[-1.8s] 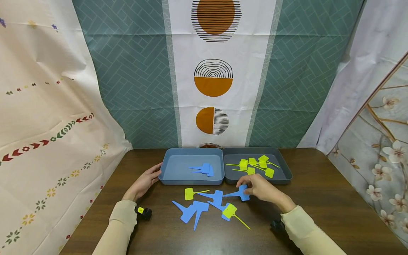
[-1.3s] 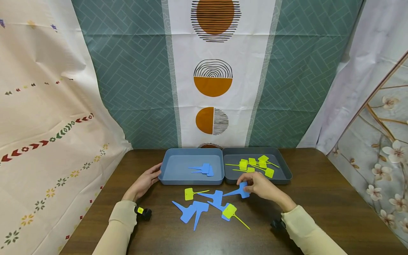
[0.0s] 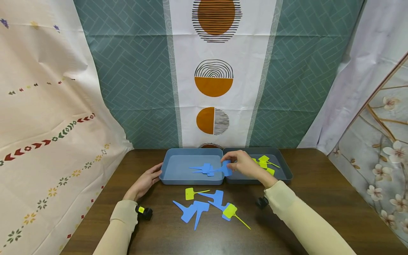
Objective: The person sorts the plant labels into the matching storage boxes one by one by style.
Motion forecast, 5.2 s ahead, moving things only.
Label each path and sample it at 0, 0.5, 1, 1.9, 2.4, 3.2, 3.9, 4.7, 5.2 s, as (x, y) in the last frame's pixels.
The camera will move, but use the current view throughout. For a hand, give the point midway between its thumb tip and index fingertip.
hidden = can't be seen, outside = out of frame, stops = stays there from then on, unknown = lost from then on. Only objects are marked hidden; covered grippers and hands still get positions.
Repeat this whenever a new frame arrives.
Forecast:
blue plant label: (225, 169) (216, 157) (212, 155) (204, 151) (204, 170) stops
right hand: (222, 164) (213, 154) (209, 150) (203, 146) (204, 149) (206, 156) (214, 168) (221, 176) (223, 182)

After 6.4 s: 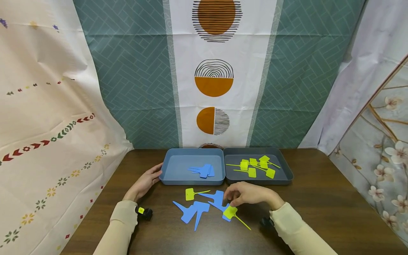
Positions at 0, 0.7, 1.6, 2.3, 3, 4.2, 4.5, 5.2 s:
yellow-green plant label: (232, 213) (231, 213) (231, 210) (229, 196) (235, 187) (246, 158) (248, 154) (245, 150)
right hand: (226, 204) (227, 213) (227, 211) (224, 196) (230, 183) (241, 155) (243, 150) (240, 145)

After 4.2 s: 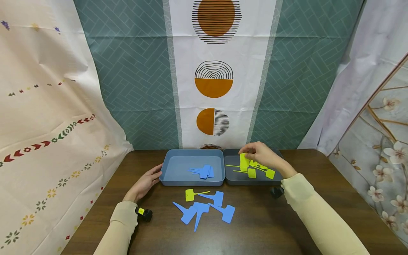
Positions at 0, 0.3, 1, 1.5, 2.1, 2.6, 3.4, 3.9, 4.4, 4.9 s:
yellow-green plant label: (245, 159) (248, 155) (244, 150) (237, 168) stops
right hand: (241, 155) (242, 150) (239, 145) (239, 144) (239, 148) (237, 155) (228, 167) (228, 176) (226, 184) (225, 190)

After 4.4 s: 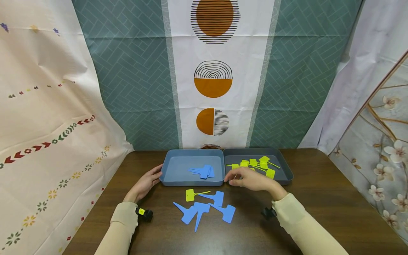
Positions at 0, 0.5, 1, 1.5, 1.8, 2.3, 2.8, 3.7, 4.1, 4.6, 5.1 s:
blue plant label: (226, 212) (226, 212) (226, 212) (225, 212) (225, 212) (225, 208) (224, 197) (221, 177) (218, 166) (212, 160) (206, 154)
right hand: (226, 184) (225, 190) (223, 205) (223, 216) (223, 216) (223, 211) (220, 198) (218, 176) (215, 165) (209, 159) (204, 154)

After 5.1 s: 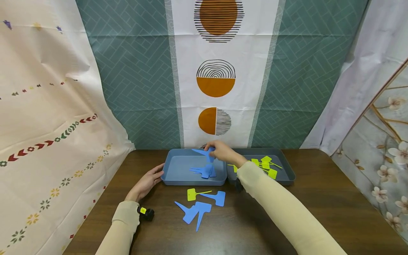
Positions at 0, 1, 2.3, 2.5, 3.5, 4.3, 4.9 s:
blue plant label: (208, 154) (206, 168) stops
right hand: (206, 154) (206, 153) (210, 172) (211, 175) (213, 198) (214, 202) (215, 198)

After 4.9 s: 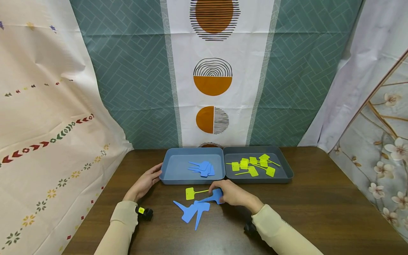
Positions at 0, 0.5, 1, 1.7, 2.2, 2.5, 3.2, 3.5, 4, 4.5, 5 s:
blue plant label: (215, 197) (217, 187) (216, 178) (212, 161) (206, 153) (205, 168) stops
right hand: (213, 197) (215, 186) (214, 176) (209, 159) (203, 150) (203, 150) (206, 155) (210, 159) (211, 169) (207, 181) (202, 195)

